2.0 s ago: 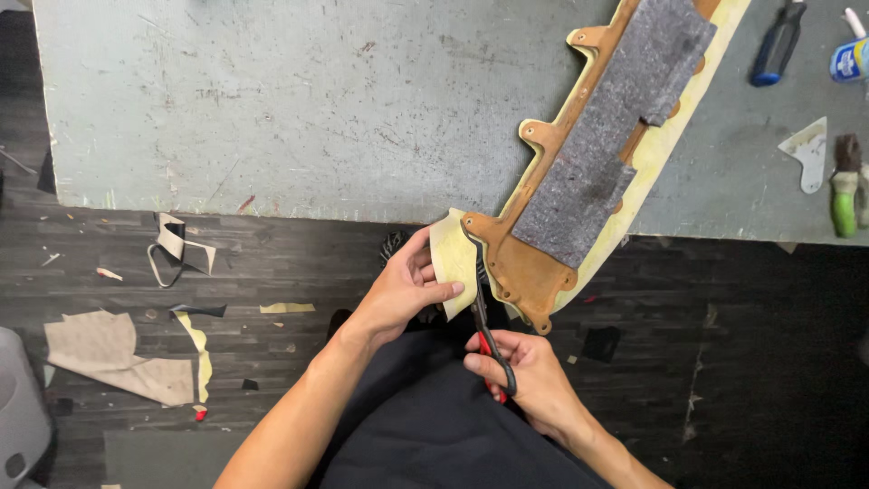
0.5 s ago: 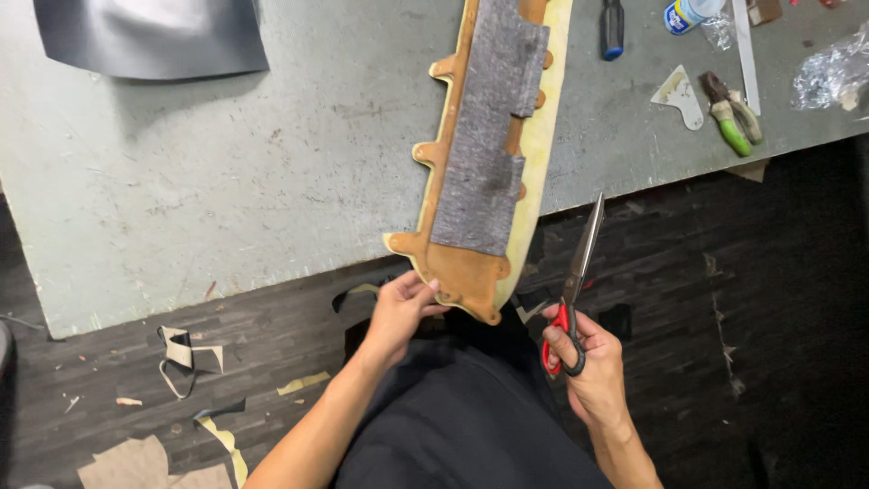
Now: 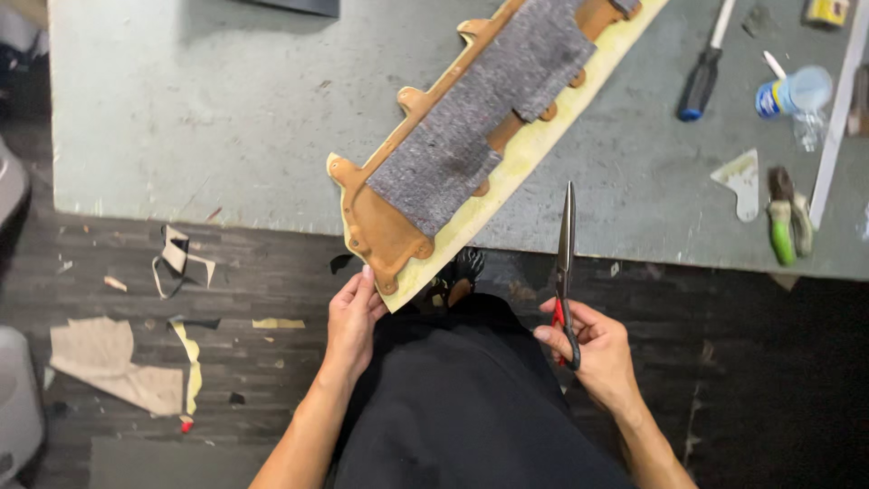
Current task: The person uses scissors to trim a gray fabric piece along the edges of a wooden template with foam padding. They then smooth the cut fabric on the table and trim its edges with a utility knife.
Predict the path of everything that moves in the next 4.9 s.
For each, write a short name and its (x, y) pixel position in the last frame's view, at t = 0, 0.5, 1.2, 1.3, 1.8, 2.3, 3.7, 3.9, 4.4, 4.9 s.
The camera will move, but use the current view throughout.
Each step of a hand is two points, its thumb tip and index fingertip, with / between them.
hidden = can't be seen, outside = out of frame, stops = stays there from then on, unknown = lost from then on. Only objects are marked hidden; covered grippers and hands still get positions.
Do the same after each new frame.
long brown template panel with gray felt and yellow-backed fabric: (513, 75) (607, 47) (452, 111) (413, 133) (378, 177) (370, 169) (385, 161) (384, 140) (488, 114) (513, 99)
scissors with red and black handles: (563, 278) (581, 236) (598, 214) (604, 209) (610, 191) (656, 104) (711, 163) (694, 261) (676, 287) (646, 263)
long screwdriver with black and blue handle: (711, 54) (711, 54) (711, 54) (711, 54) (711, 54) (771, 38) (825, 57) stops
left hand: (363, 267)/(387, 270) (421, 262)/(435, 255) (260, 324)/(266, 313) (215, 343)/(231, 322) (232, 361)/(229, 332) (239, 349)/(238, 323) unknown
right hand: (538, 332)/(542, 309) (583, 292)/(579, 272) (593, 267)/(592, 248) (593, 260)/(593, 242) (596, 226)/(592, 224) (630, 149)/(643, 128) (687, 221)/(687, 184) (706, 314)/(691, 290) (697, 342)/(674, 318) (646, 301)/(636, 288)

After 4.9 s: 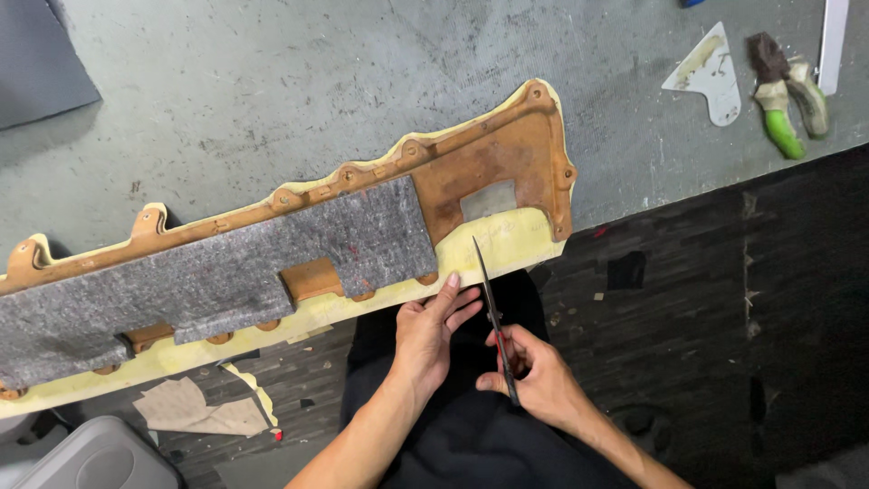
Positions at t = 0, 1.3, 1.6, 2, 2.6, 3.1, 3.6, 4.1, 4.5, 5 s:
long brown template panel with gray felt and yellow-backed fabric: (210, 283) (204, 278) (208, 270) (213, 269) (213, 271) (212, 269) (215, 286) (212, 275) (227, 262) (217, 258)
scissors with red and black handles: (494, 319) (547, 352) (523, 334) (510, 309) (509, 305) (510, 299) (603, 128) (549, 81) stops
left hand: (453, 280)/(460, 276) (478, 276)/(484, 267) (481, 276)/(489, 271) (480, 277)/(490, 272) (480, 276)/(489, 272) (492, 281)/(497, 269) (493, 264)/(493, 225) (500, 249)/(507, 237) (498, 166)/(479, 161) (485, 139)/(460, 99)
right hand: (477, 386)/(489, 349) (536, 416)/(541, 386) (506, 396)/(513, 364) (487, 370)/(498, 338) (486, 364)/(500, 342) (489, 360)/(503, 342) (558, 207)/(604, 172) (520, 157)/(574, 85) stops

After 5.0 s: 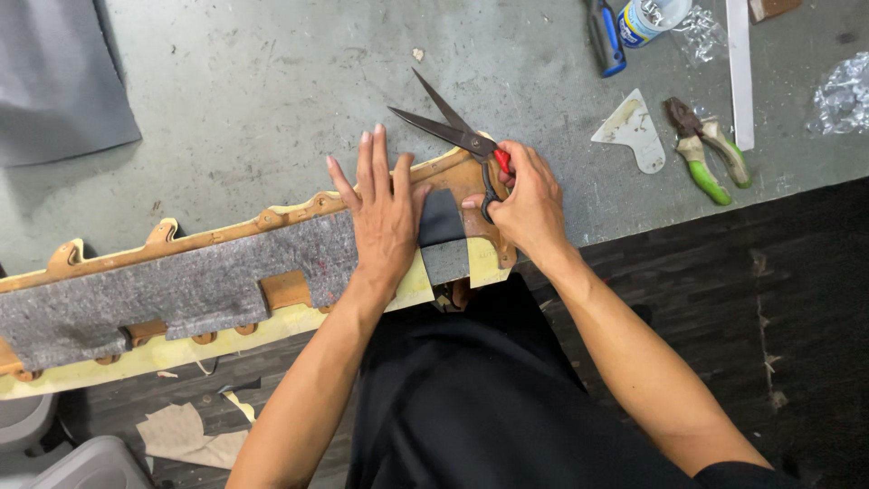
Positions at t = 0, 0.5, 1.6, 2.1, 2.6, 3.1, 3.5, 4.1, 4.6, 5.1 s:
long brown template panel with gray felt and yellow-backed fabric: (200, 285) (195, 290) (157, 330) (147, 333) (157, 336) (154, 344) (153, 339) (157, 341) (165, 321) (165, 321)
scissors with red and black handles: (475, 143) (475, 145) (484, 344) (458, 363) (424, 371) (434, 359) (434, 352) (430, 356) (497, 299) (483, 313)
left hand: (432, 191)/(406, 160) (444, 214)/(415, 139) (375, 331)/(379, 323) (371, 326)/(380, 318) (371, 329)/(382, 322) (374, 330)/(386, 322) (376, 329)/(388, 321) (387, 330)/(398, 333) (390, 317)/(376, 292) (357, 263)/(349, 263)
right hand: (460, 204)/(497, 146) (459, 204)/(497, 149) (507, 408)/(498, 362) (474, 429)/(470, 392) (425, 441)/(431, 403) (441, 424)/(448, 390) (441, 421)/(451, 391) (441, 419)/(448, 394) (495, 365)/(500, 339) (485, 378)/(493, 352)

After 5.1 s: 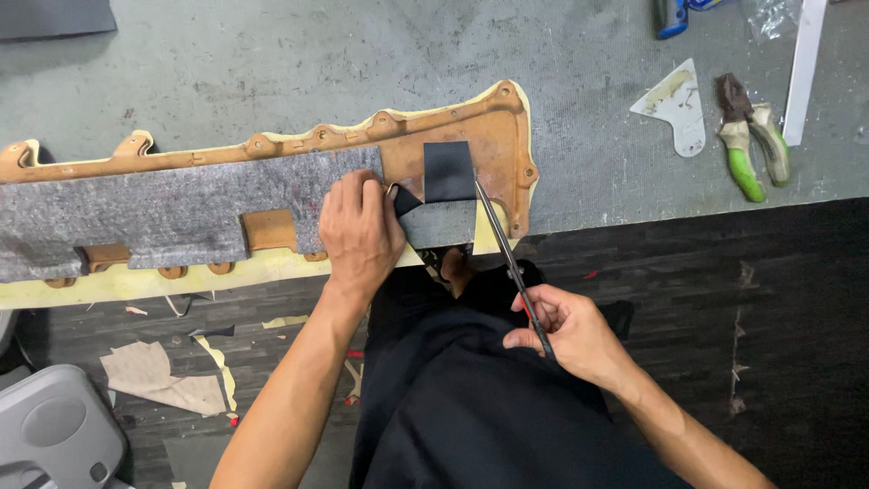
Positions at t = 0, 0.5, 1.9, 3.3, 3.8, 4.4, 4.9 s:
long brown template panel with gray felt and yellow-backed fabric: (179, 217) (179, 217) outside outside (5, 83) stops
scissors with red and black handles: (516, 274) (523, 274) (417, 354) (322, 307) (316, 257) (319, 255) (329, 265)
left hand: (392, 193)/(384, 191) (386, 152)/(383, 103) (369, 176)/(353, 124) (323, 192)/(347, 172) (330, 193)/(353, 184) (338, 195)/(355, 184) (336, 198)/(354, 187)
right hand: (507, 343)/(518, 318) (507, 343)/(519, 320) (368, 381)/(388, 372) (276, 347)/(296, 333) (254, 271)/(280, 268) (255, 270)/(276, 273) (265, 286)/(290, 288)

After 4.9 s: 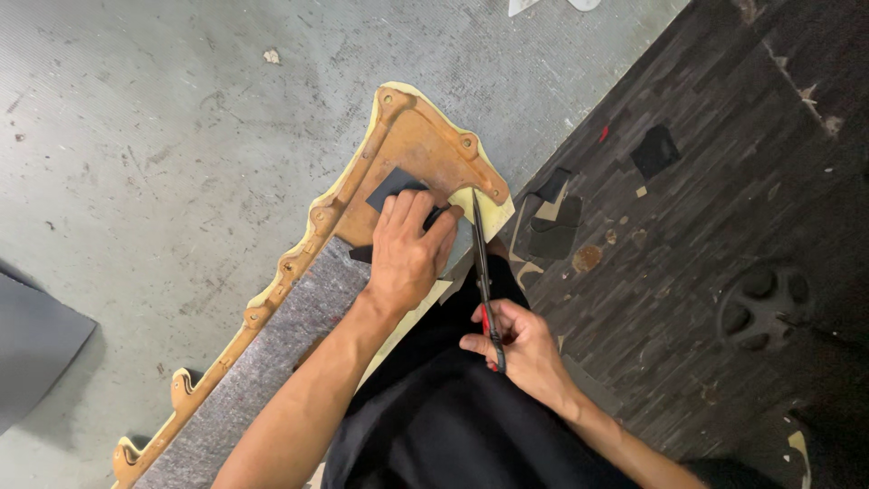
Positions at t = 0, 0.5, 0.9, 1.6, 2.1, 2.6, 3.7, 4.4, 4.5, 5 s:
long brown template panel with gray felt and yellow-backed fabric: (253, 397) (253, 397) (253, 397) (253, 397) (253, 397) (253, 397) (253, 397) (318, 360) (313, 375) (282, 381)
scissors with red and black handles: (485, 283) (480, 287) (477, 283) (530, 274) (606, 245) (621, 208) (617, 180) (642, 150) (623, 160) (590, 214)
left hand: (451, 229)/(460, 208) (453, 230)/(458, 211) (451, 228)/(455, 207) (447, 177)/(440, 170) (476, 121)/(453, 121) (544, 170)/(530, 172) (559, 176)/(548, 184) (508, 239)/(509, 227) (503, 242)/(509, 231) (493, 275)/(489, 274)
right hand: (460, 341)/(474, 325) (459, 349)/(470, 333) (459, 346)/(471, 331) (533, 340)/(542, 319) (628, 316)/(631, 288) (649, 276)/(638, 246) (663, 242)/(652, 220) (714, 192)/(686, 164) (705, 196)/(675, 167) (657, 256)/(625, 225)

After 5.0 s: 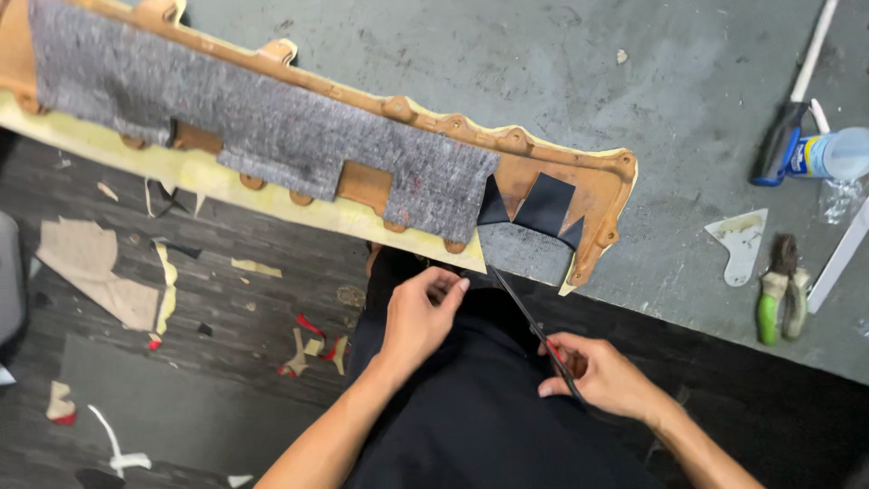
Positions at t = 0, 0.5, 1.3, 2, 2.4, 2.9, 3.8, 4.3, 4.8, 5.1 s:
scissors with red and black handles: (536, 330) (463, 321) (409, 306) (430, 303) (425, 297) (463, 286) (542, 262) (550, 264) (530, 297) (504, 299)
left hand: (464, 279)/(460, 277) (460, 234)/(457, 215) (447, 216)/(444, 210) (449, 215)/(445, 209) (448, 216)/(444, 210) (416, 264)/(414, 258) (441, 264)/(452, 264) (450, 268)/(459, 266) (450, 268)/(457, 266) (439, 252)/(446, 251)
right hand: (537, 393)/(540, 360) (437, 372)/(449, 347) (356, 329)/(387, 322) (377, 334)/(403, 332) (371, 325)/(397, 325) (440, 365)/(458, 353) (587, 311)/(574, 278) (603, 314)/(585, 283) (556, 367)/(558, 337) (509, 367)/(518, 341)

